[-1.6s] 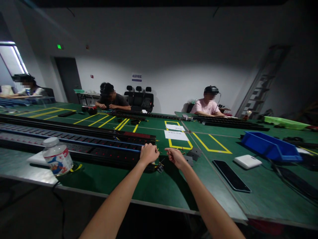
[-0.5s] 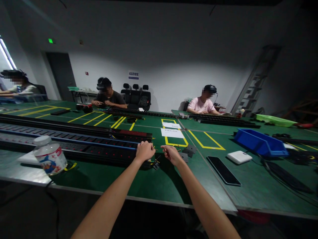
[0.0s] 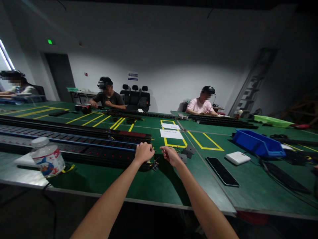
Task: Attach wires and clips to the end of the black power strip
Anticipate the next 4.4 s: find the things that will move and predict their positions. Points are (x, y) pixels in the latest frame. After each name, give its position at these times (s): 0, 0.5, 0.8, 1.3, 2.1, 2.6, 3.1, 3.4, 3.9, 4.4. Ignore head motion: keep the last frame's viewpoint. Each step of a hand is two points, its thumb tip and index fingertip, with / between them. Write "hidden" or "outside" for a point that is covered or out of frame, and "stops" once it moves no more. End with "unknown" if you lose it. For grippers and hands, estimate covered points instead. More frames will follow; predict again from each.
black plastic end cap: (183, 157) (183, 157) (183, 157) (183, 157) (183, 157) (174, 155) (166, 153) (165, 152) stops
right hand: (161, 148)/(161, 148) (161, 148)/(160, 148) (161, 148)/(160, 148) (162, 148)/(160, 148) (165, 147)/(164, 147) (175, 151)/(176, 152) (167, 149)/(167, 148) (162, 151)/(165, 151) (161, 153)/(163, 151) (164, 156)/(163, 154)

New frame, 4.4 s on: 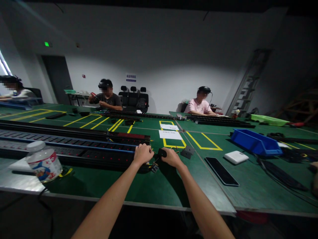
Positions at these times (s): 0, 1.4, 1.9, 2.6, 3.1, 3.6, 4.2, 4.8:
black plastic end cap: (162, 153) (155, 156) stops
right hand: (163, 157)/(162, 156) (157, 151)/(158, 154) (158, 146)/(154, 152) stops

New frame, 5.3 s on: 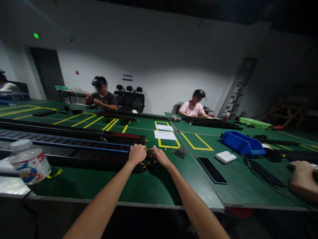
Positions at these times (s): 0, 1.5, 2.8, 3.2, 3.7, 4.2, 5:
right hand: (154, 146)/(148, 150) (154, 146)/(148, 151) (164, 153)/(164, 150) (164, 154)/(163, 151) (161, 154)/(159, 151) (161, 151)/(158, 146) (158, 156)/(158, 155)

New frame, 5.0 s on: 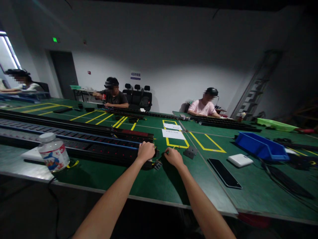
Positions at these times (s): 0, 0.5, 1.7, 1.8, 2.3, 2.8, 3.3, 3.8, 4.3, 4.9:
small metal screw: hidden hidden hidden (165, 148) (164, 147) (161, 145) (151, 156) (147, 175) stops
left hand: (153, 147)/(154, 151) (153, 147)/(154, 151) (153, 147)/(154, 151) (153, 147)/(154, 151) (152, 146)/(155, 148) (160, 145)/(158, 148) (150, 154)/(147, 161) (144, 173)/(140, 179) stops
right hand: (166, 154)/(166, 153) (168, 147)/(166, 148) (165, 152)/(165, 152) (166, 151)/(166, 151) (165, 147)/(165, 150) (160, 144)/(160, 148) (167, 138)/(162, 144) (161, 136)/(155, 141) (159, 138)/(154, 141) (158, 139)/(154, 143)

